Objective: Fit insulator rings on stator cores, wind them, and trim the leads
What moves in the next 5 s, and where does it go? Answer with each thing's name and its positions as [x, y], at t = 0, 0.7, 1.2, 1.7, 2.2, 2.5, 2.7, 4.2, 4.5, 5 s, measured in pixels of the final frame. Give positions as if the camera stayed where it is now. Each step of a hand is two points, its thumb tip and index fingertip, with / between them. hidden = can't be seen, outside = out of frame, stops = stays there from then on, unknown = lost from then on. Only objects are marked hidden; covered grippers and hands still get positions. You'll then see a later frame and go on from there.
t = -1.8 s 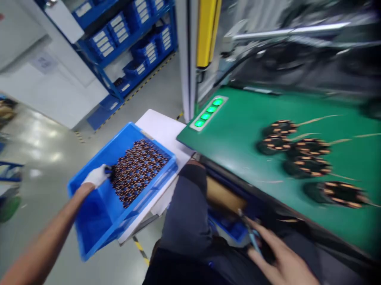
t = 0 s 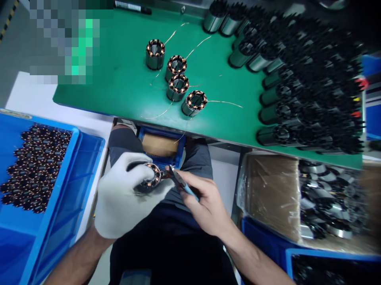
blue-handled wire cutters: [183, 185] [178, 180] [177, 180] [181, 177] [179, 166] [173, 163] [170, 161] [189, 186] [185, 192] [184, 193]
copper-wound stator: [149, 177] [159, 165] [155, 161] [164, 166] [153, 156] outside outside hidden hidden hidden
copper-wound stator: [155, 54] [155, 54] [155, 54] [155, 54] [155, 54] [155, 54] hidden [147, 153] [149, 180] [149, 184]
left hand: [163, 176]/[155, 178] [173, 168]/[167, 166] [167, 158]/[160, 161] [175, 164]/[170, 163] [157, 151]/[154, 155] [6, 204]/[8, 202] outside [158, 156]/[153, 153] [162, 174]/[152, 182] [163, 179]/[152, 185]
right hand: [182, 190]/[163, 171] [177, 181]/[176, 158] [178, 181]/[178, 158] [176, 179]/[181, 155] [173, 171]/[167, 151] unknown

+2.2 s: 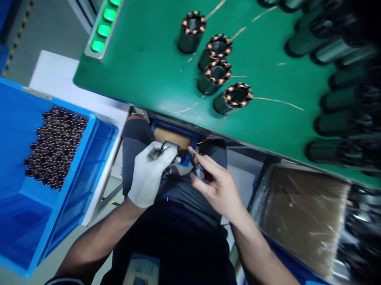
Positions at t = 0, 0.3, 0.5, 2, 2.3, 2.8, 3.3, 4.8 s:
blue-handled wire cutters: [197, 167] [187, 161] [183, 159] [206, 191] [204, 200] [201, 200] [186, 190] [182, 160]
copper-wound stator: [167, 151] [9, 177] outside hidden hidden hidden hidden hidden
copper-wound stator: [192, 32] [192, 32] hidden [171, 152] [166, 181] [165, 184] [171, 167] [20, 195]
left hand: [177, 148]/[172, 152] [27, 178]/[29, 176] [10, 192]/[2, 197] [183, 157]/[179, 154] [182, 176]/[169, 183] [181, 182]/[168, 186] [179, 171]/[176, 168] [36, 181]/[29, 190]

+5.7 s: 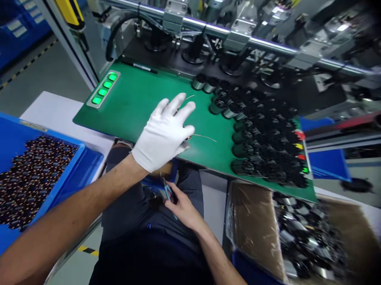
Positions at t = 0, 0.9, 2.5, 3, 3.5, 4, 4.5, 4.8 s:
blue-handled wire cutters: [168, 193] [176, 212] [170, 182] [161, 184] [167, 189] [174, 195] [187, 208] [177, 208]
copper-wound stator: [183, 139] [145, 199] [99, 177] outside hidden hidden hidden hidden
copper-wound stator: [173, 125] [173, 125] [173, 125] [173, 125] [173, 125] [170, 123] [158, 187] [148, 196]
left hand: [186, 144]/[186, 141] [155, 195]/[147, 200] [97, 180]/[98, 177] outside [14, 196]/[5, 193] [170, 134]/[171, 128] [169, 184]/[162, 187] [159, 191]/[152, 196]
right hand: [164, 200]/[161, 184] [171, 217]/[158, 191] [167, 190]/[164, 173] [157, 190]/[157, 178] unknown

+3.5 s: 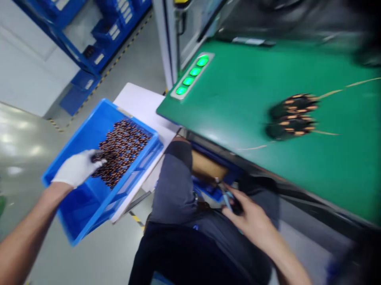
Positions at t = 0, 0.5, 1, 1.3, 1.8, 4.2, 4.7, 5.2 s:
blue-handled wire cutters: [233, 202] [246, 214] [298, 257] [275, 246] [259, 226] hidden [243, 206] [301, 259]
copper-wound stator: [291, 127] [294, 119] [263, 212] [237, 214] [227, 202] hidden hidden hidden
copper-wound stator: [293, 107] [293, 107] [293, 107] [293, 107] [293, 107] [293, 107] [290, 97] [260, 209]
left hand: [108, 158]/[103, 154] [279, 136]/[293, 129] [280, 213]/[265, 212] [253, 213]/[240, 215] [243, 209]/[230, 208] unknown

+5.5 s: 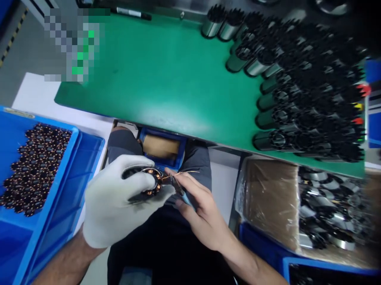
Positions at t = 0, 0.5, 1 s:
blue-handled wire cutters: [182, 193] [175, 193] [172, 177]
copper-wound stator: [149, 182] [143, 183] [143, 162]
left hand: [163, 180]/[153, 186] [154, 180]/[147, 185] [151, 164]/[147, 165]
right hand: [177, 198]/[163, 171] [173, 198]/[153, 174] [171, 182]/[161, 156]

